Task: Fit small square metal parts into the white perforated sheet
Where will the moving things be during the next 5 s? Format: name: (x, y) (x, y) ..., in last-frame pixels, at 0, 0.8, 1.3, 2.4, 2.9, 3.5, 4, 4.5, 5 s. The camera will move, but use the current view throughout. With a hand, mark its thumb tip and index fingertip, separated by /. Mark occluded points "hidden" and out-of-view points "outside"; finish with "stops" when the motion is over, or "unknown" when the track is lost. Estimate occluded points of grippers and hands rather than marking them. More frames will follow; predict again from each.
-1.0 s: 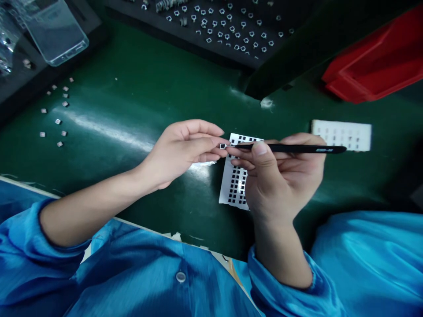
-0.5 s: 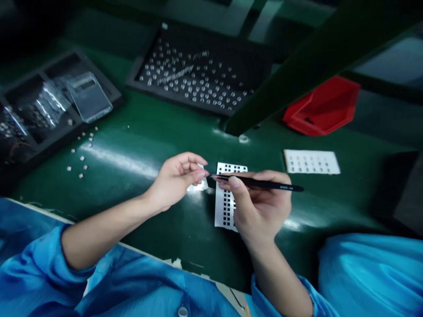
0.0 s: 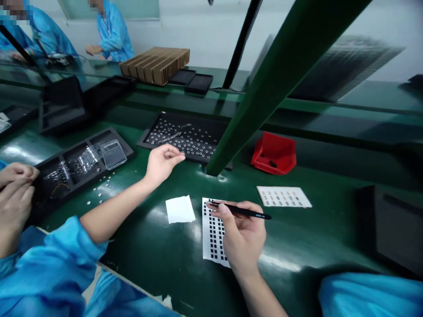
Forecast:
black tweezers: (239, 210) (244, 214) (243, 215) (258, 248) (232, 214) (233, 214) (246, 208) (238, 215) (223, 211)
white square frame sticker: hidden hidden hidden hidden hidden hidden (210, 203) (203, 211) (195, 209)
left hand: (187, 156)/(182, 157) (208, 142)/(215, 142) (195, 128)/(200, 128) (111, 207)/(113, 202) (195, 227)/(201, 234) (193, 229)/(202, 238) (199, 218)/(197, 211) (194, 212)/(195, 208) (196, 206)/(193, 204)
right hand: (221, 204)/(237, 206) (219, 206)/(239, 209) (221, 208)/(240, 209) (231, 241)/(250, 241) (217, 207)/(227, 208) (216, 210)/(227, 210) (227, 200)/(243, 203) (220, 208)/(234, 213) (209, 206)/(221, 207)

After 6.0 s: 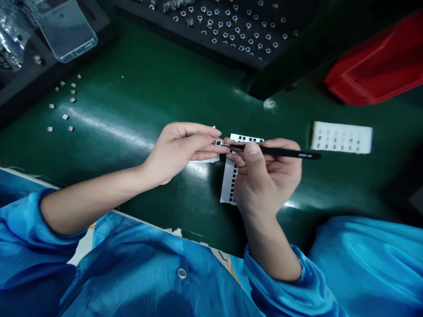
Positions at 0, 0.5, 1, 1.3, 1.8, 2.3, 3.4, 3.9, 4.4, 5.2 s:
black tweezers: (272, 151) (268, 149) (269, 149) (269, 150) (312, 147) (321, 153) (342, 156) (342, 161) (385, 201) (281, 149)
left hand: (213, 135)/(223, 135) (218, 133)/(224, 135) (218, 133)/(224, 134) (219, 133)/(224, 136) (217, 133)/(207, 137) (249, 6)/(239, 0) outside (19, 121)/(27, 121) (55, 139)/(62, 141) (215, 173)/(219, 170)
right hand: (250, 142)/(262, 145) (247, 141)/(259, 144) (246, 141)/(259, 144) (246, 142)/(259, 144) (285, 134)/(293, 139) (297, 138)/(291, 144) (318, 141)/(308, 145) (307, 145)/(302, 146) (334, 181)/(342, 176) (258, 145)/(268, 143)

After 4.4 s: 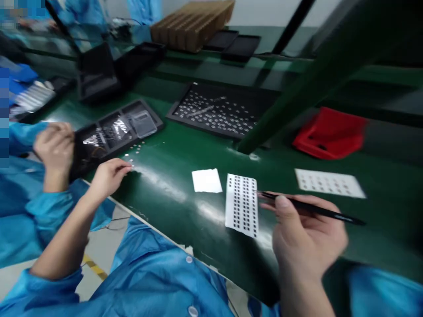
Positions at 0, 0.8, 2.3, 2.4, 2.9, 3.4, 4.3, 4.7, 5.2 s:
black tweezers: (309, 207) (263, 183) (286, 171) (278, 173) (274, 177) (278, 179) (281, 178) (279, 178) (264, 173)
small square metal part: (132, 168) hidden hidden hidden (230, 173) (232, 177) (230, 173) (228, 172) (227, 171)
white square frame sticker: hidden hidden (243, 166) (238, 170) (236, 174) (238, 174) (240, 173) (240, 173) (237, 167)
left hand: (130, 167)/(131, 169) (222, 201)/(227, 201) (234, 172)/(233, 171) (232, 172)/(229, 170) (230, 171)/(231, 168) (235, 176)/(233, 173) (234, 173)/(232, 172) (229, 170)/(230, 170) unknown
right hand: (276, 193)/(292, 196) (245, 179)/(256, 180) (269, 162)/(279, 167) (260, 164)/(272, 169) (257, 170)/(269, 174) (258, 172)/(273, 175) (261, 171)/(275, 176) (257, 172)/(271, 176) (261, 165)/(260, 171)

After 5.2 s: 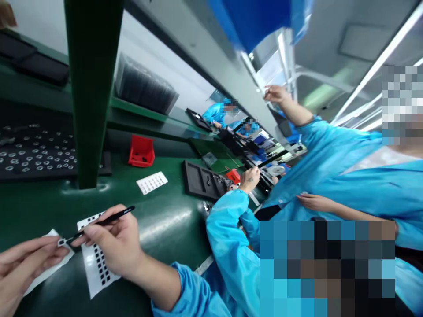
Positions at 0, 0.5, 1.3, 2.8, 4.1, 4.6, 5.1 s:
black tweezers: (101, 225) (101, 224) (107, 225) (106, 228) (102, 219) (117, 220) (117, 220)
small square metal part: (66, 242) (67, 238) (75, 243) (71, 246) hidden hidden hidden
white square frame sticker: (63, 242) (66, 241) (74, 244) (69, 247) hidden hidden hidden
right hand: (85, 228)/(102, 219) (78, 233)/(102, 221) (86, 232)/(104, 222) (87, 235)/(101, 226) (82, 223)/(95, 217) (95, 228)/(108, 221) (97, 225)/(104, 221)

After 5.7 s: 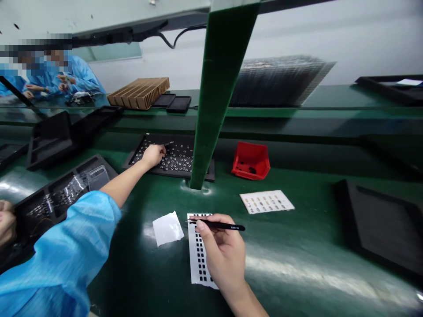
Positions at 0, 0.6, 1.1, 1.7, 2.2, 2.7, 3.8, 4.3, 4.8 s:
black tweezers: (217, 225) (224, 226) (219, 231) (235, 233) (212, 219) (211, 219) (220, 209) (216, 207) (208, 222)
white square frame sticker: hidden hidden hidden hidden hidden hidden (197, 209) (189, 207) (182, 222)
left hand: (167, 153)/(165, 151) (125, 173)/(128, 172) (88, 234)/(88, 236) (124, 230)/(125, 229) (185, 241)/(189, 243) (184, 240)/(190, 243) unknown
right hand: (200, 222)/(204, 220) (202, 223)/(211, 221) (195, 224)/(209, 222) (212, 231)/(226, 227) (198, 218)/(210, 216) (198, 216)/(209, 216) (205, 204)/(213, 203) (204, 208)/(212, 198) (195, 218)/(207, 217)

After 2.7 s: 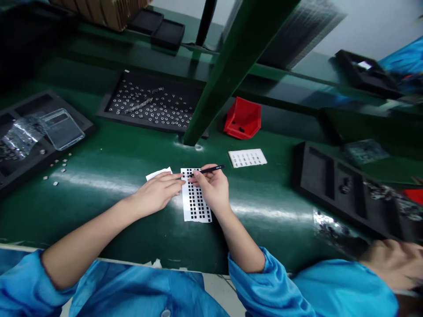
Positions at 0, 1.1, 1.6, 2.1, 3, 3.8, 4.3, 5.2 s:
black tweezers: (206, 172) (220, 161) (224, 157) (215, 171) (213, 176) (205, 185) (208, 178) (205, 177)
white square frame sticker: hidden (198, 162) (197, 157) (189, 172) (182, 178) (172, 189) (179, 183) (179, 188)
right hand: (194, 169)/(203, 169) (210, 155)/(212, 156) (221, 155)/(215, 150) (206, 167)/(210, 168) (198, 174)/(210, 173) (190, 190)/(198, 186) (193, 177)/(203, 176) (190, 181)/(199, 176)

